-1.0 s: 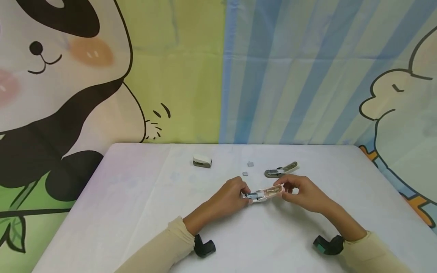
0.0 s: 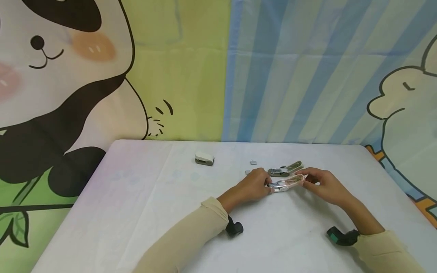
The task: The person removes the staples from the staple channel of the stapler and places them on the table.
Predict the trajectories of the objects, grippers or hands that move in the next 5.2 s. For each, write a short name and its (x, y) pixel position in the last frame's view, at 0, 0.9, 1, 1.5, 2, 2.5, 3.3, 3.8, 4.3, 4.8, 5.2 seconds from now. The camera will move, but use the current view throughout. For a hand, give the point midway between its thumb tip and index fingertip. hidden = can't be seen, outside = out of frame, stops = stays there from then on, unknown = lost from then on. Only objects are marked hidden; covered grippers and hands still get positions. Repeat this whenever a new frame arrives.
white and olive stapler: (204, 159) (204, 159) (204, 159) (204, 159) (204, 159) (204, 159) (205, 162) (212, 164) (223, 176) (232, 196) (235, 206)
left hand: (271, 189) (258, 182) (256, 181) (227, 162) (204, 154) (199, 156) (198, 163) (205, 165) (215, 178) (225, 200) (228, 209)
right hand: (297, 180) (298, 179) (297, 179) (297, 168) (259, 164) (216, 164) (207, 163) (215, 166) (228, 178) (238, 200) (241, 211)

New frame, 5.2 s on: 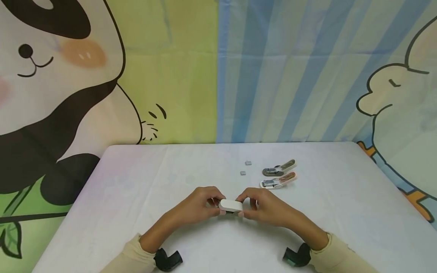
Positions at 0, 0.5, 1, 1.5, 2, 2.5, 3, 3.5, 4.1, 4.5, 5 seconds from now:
white and olive stapler: (231, 207) (232, 214) (232, 217) (230, 216) (228, 217) (229, 217) (233, 216) (239, 216) (241, 215) (234, 219) (229, 220)
left hand: (224, 210) (225, 218) stops
right hand: (236, 211) (238, 215) (233, 219) (219, 220) (219, 220) (220, 221) (229, 216) (244, 213) (252, 212) (229, 220) (230, 222)

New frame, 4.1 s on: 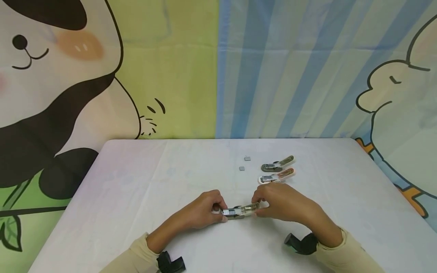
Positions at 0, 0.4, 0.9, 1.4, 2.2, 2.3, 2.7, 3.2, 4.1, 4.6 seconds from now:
white and olive stapler: (240, 211) (233, 214) (228, 215) (228, 214) (228, 213) (228, 213) (228, 213) (231, 213) (240, 211) (240, 210)
small strip of staples: (226, 212) (225, 213) (225, 212) (225, 212) (225, 211) (225, 211) (225, 211) (231, 200) (242, 183) (240, 178)
right hand: (251, 208) (227, 216) (229, 217) (226, 216) (224, 213) (224, 213) (225, 212) (229, 211) (241, 183) (239, 178)

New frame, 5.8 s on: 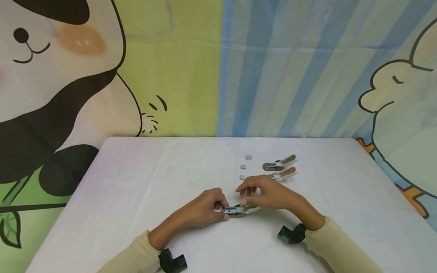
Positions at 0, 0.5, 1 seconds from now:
white and olive stapler: (240, 210) (242, 209) (256, 203)
left hand: (226, 215) (227, 216) (240, 209)
right hand: (238, 198) (249, 210) (263, 203)

